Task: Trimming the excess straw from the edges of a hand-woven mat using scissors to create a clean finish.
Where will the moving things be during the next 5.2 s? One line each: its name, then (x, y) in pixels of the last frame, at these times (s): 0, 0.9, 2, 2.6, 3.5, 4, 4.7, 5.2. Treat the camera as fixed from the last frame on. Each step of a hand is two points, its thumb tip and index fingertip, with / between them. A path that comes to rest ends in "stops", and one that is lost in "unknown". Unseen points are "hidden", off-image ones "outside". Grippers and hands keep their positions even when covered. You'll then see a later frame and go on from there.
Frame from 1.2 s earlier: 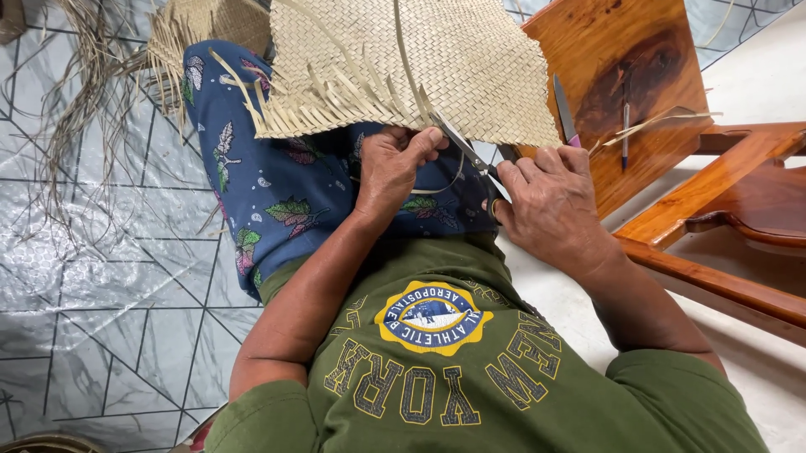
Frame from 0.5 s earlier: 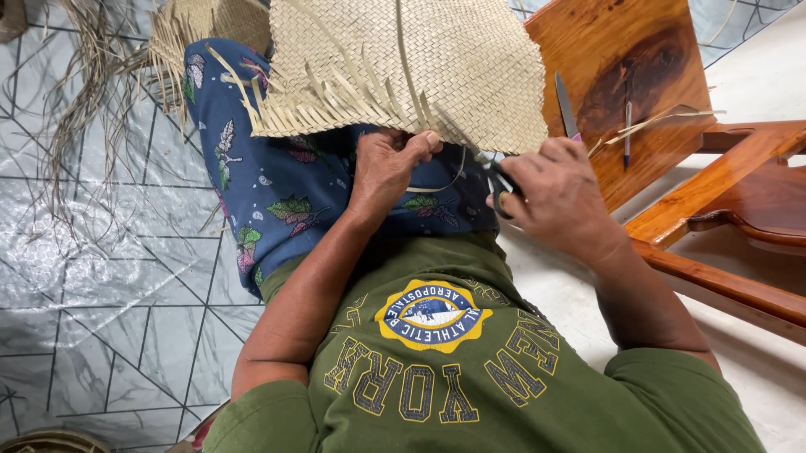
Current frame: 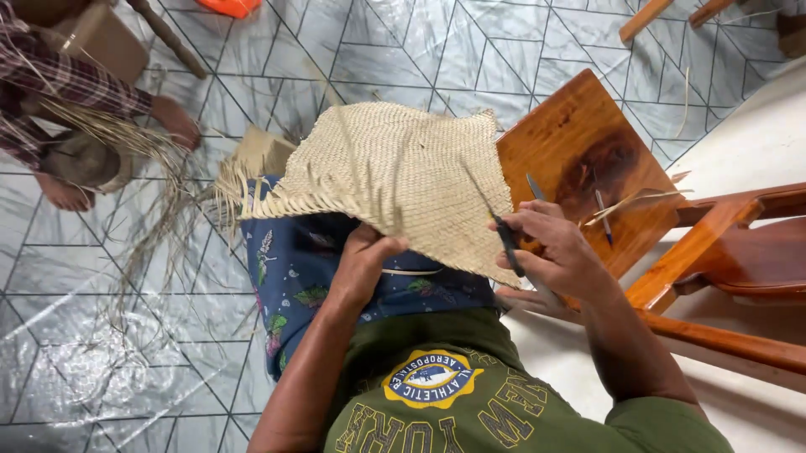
woven straw mat: (397, 182) (412, 168) (420, 177) (424, 178) (428, 180) stops
black-handled scissors: (499, 224) (404, 256) (391, 236) (385, 223) (394, 229) (398, 230) (384, 226) (387, 234)
left hand: (396, 245)/(404, 228) (342, 222)/(339, 235) (325, 203)/(327, 201) (339, 203)/(348, 207) (333, 201)/(335, 204) (340, 200)/(344, 208) (344, 203)/(348, 211) (334, 181)/(328, 186)
right hand: (493, 263)/(494, 229) (397, 272)/(394, 260) (403, 259)/(398, 234) (397, 242)/(389, 211) (399, 256)/(400, 230) (406, 253)/(403, 225) (394, 244)/(391, 223) (392, 254)/(391, 232)

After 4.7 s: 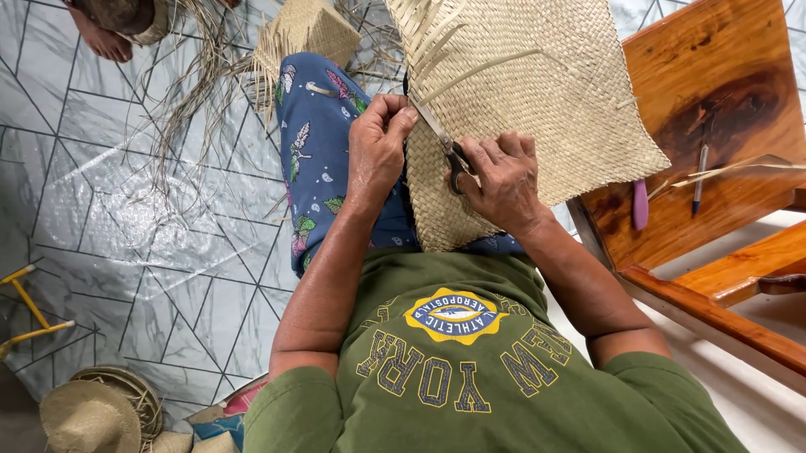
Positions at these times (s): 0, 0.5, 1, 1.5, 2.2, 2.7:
black-handled scissors: (448, 146) (447, 156) (466, 165) (466, 137) (467, 129) (454, 127)
left hand: (410, 108)/(413, 119) (399, 79)/(391, 86) (412, 95)/(403, 100) (418, 88)/(419, 90) (423, 90)/(423, 90) (397, 86)/(405, 84)
right hand: (455, 168)/(457, 143) (449, 180)/(453, 154) (463, 187)/(467, 154) (470, 164)/(471, 130) (472, 148)/(476, 124) (461, 156)/(462, 120)

